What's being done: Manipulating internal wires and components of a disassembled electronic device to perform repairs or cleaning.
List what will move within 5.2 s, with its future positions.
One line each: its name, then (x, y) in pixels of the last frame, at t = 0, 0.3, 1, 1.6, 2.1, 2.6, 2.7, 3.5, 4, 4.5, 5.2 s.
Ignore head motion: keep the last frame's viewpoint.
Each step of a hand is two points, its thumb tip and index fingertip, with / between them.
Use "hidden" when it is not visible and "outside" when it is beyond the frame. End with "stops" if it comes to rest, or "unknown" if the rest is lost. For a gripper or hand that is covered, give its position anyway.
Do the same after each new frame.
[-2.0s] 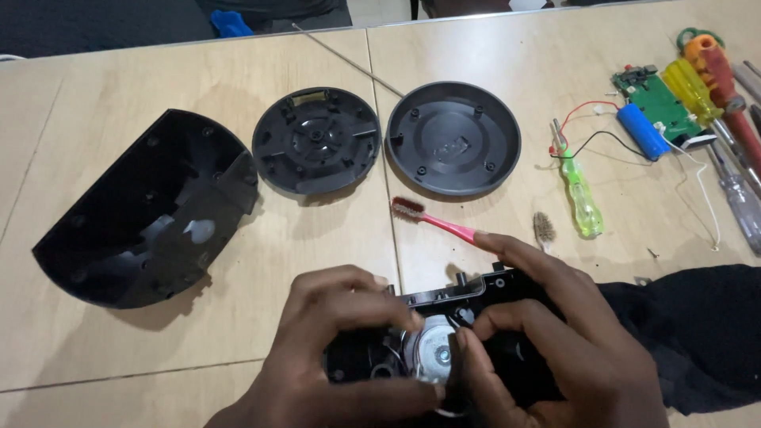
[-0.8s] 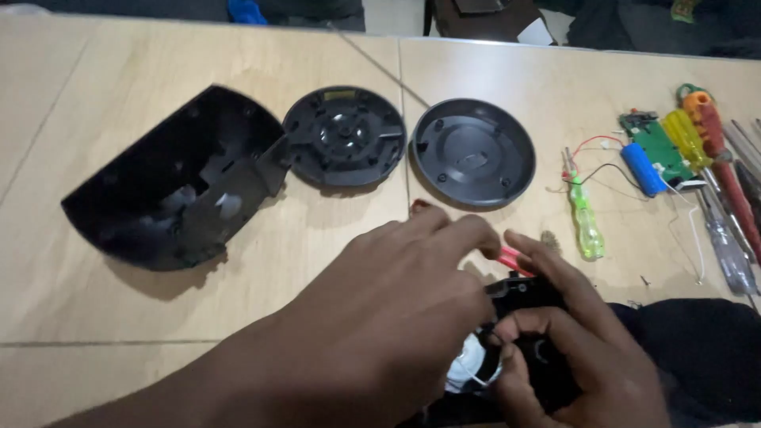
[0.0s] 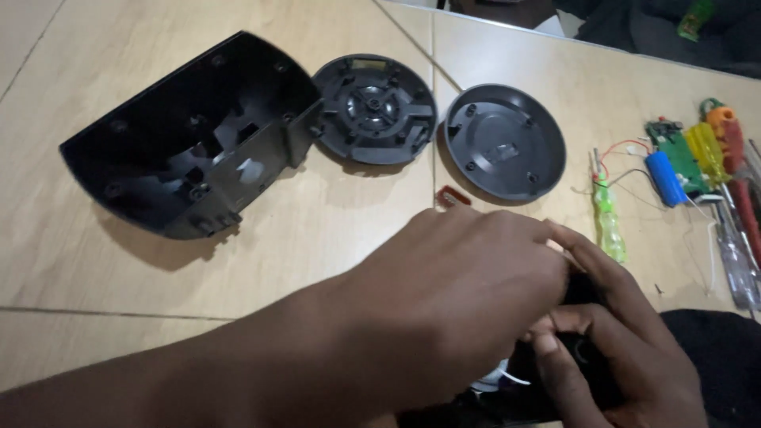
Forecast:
black plastic housing with silver speaker and attached wires: (511, 354) (510, 352) (497, 341) (498, 351) (526, 354) (516, 350) (513, 348) (538, 346) (534, 362) (524, 362) (521, 350)
left hand: (541, 319)/(517, 317) (512, 315)/(507, 329) (492, 304)/(514, 318) (506, 326)/(533, 328) (543, 361)/(500, 310) (486, 299)/(452, 338) (487, 295)/(458, 334) (538, 306)/(518, 321) (516, 327)/(535, 311) (485, 319)/(481, 316) (476, 297)/(453, 326)
right hand: (543, 328)/(532, 340) (550, 323)/(537, 335) (542, 329)/(524, 327) (558, 316)/(525, 312) (562, 339)/(539, 329) (573, 326)/(550, 326) (570, 324)/(562, 324) (527, 322)/(518, 309) (528, 336)/(502, 319) (525, 338)/(497, 304) (527, 334)/(504, 297)

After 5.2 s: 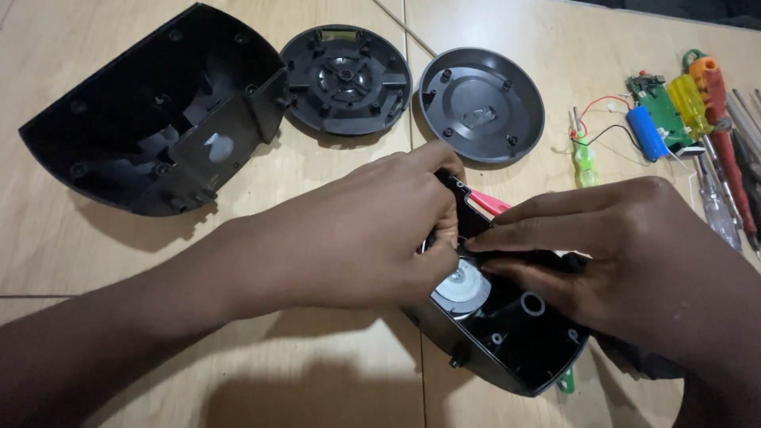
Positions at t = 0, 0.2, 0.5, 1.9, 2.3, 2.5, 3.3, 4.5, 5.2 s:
black plastic housing with silver speaker and attached wires: (487, 297) (486, 301) (489, 306) (511, 312) (513, 314) (513, 311) (491, 271) stops
left hand: (442, 249)/(422, 280) (445, 248)/(421, 282) (445, 251)/(445, 271) (483, 246)/(461, 291) (505, 290)/(478, 278) (489, 272)/(479, 292) (441, 236)/(439, 261) (471, 250)/(471, 247) (463, 247)/(462, 250)
right hand: (496, 283)/(471, 249) (499, 286)/(472, 245) (505, 276)/(501, 248) (501, 288)/(493, 270) (501, 277)/(494, 268) (497, 274)/(498, 263) (479, 238)/(455, 228) (485, 240)/(466, 243) (488, 237)/(465, 236)

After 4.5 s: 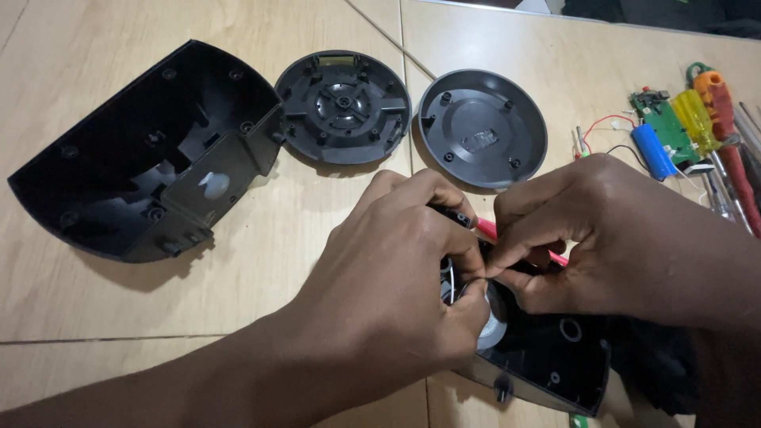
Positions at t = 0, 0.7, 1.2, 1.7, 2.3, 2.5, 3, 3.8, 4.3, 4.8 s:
black plastic housing with silver speaker and attached wires: (511, 323) (510, 321) (505, 320) (501, 325) (503, 326) (499, 324) (503, 314) (495, 319) (497, 319) (493, 311)
left hand: (482, 298)/(482, 293) (474, 295)/(473, 295) (478, 270)/(465, 288) (470, 281)/(459, 296) (469, 299)/(478, 317) (452, 295)/(465, 329) (466, 277)/(460, 282) (450, 272)/(454, 285) (481, 285)/(486, 288) (486, 305)/(466, 281)
right hand: (497, 283)/(476, 286) (499, 279)/(475, 278) (502, 275)/(468, 280) (491, 288)/(476, 286) (480, 289)/(476, 282) (480, 286)/(475, 278) (484, 272)/(472, 269) (485, 279)/(471, 267) (499, 288)/(491, 267) (490, 272)/(487, 257)

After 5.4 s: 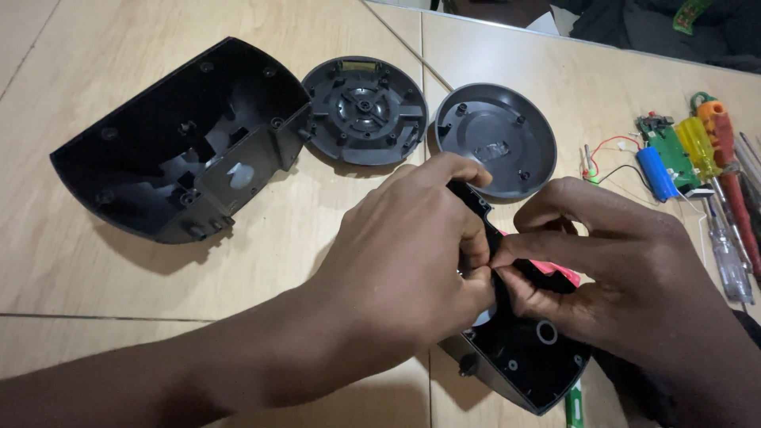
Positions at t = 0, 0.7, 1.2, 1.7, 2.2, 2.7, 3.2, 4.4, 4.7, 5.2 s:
left hand: (485, 277)/(475, 288) (474, 285)/(479, 307) (467, 275)/(488, 278) (470, 277)/(482, 287) (494, 278)/(493, 282) (466, 291)/(460, 302) (491, 287)/(477, 285) (479, 260)/(477, 264) (475, 263)/(474, 274) (496, 286)/(483, 272)
right hand: (499, 271)/(497, 261) (528, 280)/(514, 255) (513, 288)/(500, 257) (508, 290)/(500, 267) (508, 290)/(509, 263) (496, 280)/(519, 283) (507, 278)/(503, 256) (502, 275)/(488, 255) (495, 284)/(483, 259) (501, 278)/(496, 263)

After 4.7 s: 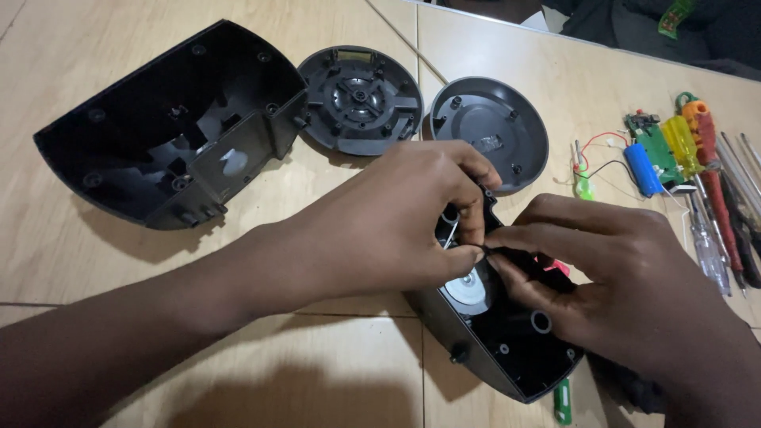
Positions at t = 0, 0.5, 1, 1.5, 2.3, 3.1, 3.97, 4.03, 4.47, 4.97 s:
black plastic housing with silver speaker and attached wires: (492, 295) (493, 298) (501, 307) (500, 306) (499, 306) (497, 305) (493, 313) (494, 312) (492, 323) (500, 326)
left hand: (473, 249)/(472, 260) (492, 272)/(480, 258) (509, 267)/(520, 260) (477, 252)/(452, 283) (460, 265)/(444, 278) (503, 262)/(472, 269) (478, 248)/(438, 283) (481, 248)/(443, 285) (493, 258)/(451, 297) (474, 264)/(487, 294)
right hand: (491, 270)/(480, 246) (498, 264)/(493, 249) (503, 273)/(486, 242) (508, 273)/(488, 250) (518, 293)/(503, 253) (509, 288)/(538, 257) (498, 302)/(504, 281) (500, 300)/(502, 271) (505, 296)/(517, 284) (533, 308)/(526, 294)

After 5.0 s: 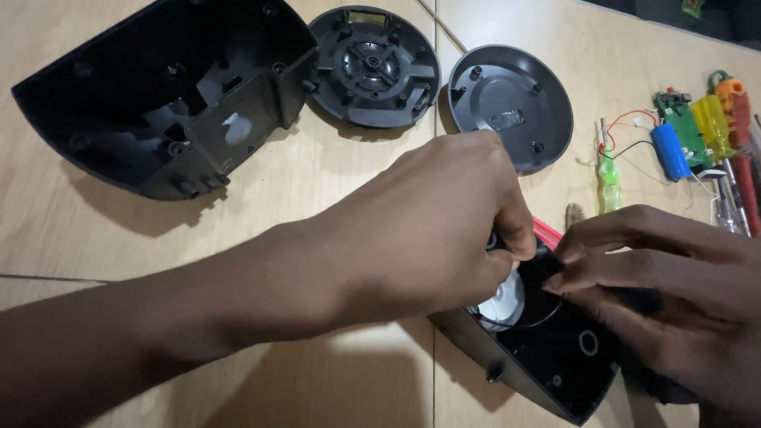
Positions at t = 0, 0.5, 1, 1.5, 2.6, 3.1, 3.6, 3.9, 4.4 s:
black plastic housing with silver speaker and attached wires: (528, 316) (537, 316) (543, 326) (541, 324) (535, 322) (542, 326) (535, 322) (538, 330) (544, 334)
left hand: (503, 249)/(516, 282) (524, 284)/(548, 269) (507, 280)/(565, 279) (500, 269)/(529, 270) (495, 275)/(487, 274) (513, 314)/(503, 304) (499, 300)/(491, 287) (505, 315)/(496, 308) (512, 338)/(494, 318)
right hand: (562, 298)/(556, 282) (572, 283)/(561, 280) (577, 292)/(560, 318) (599, 279)/(558, 306) (542, 300)/(537, 272) (540, 334)/(549, 305) (528, 357)/(557, 247) (520, 356)/(556, 243) (521, 368)/(573, 255)

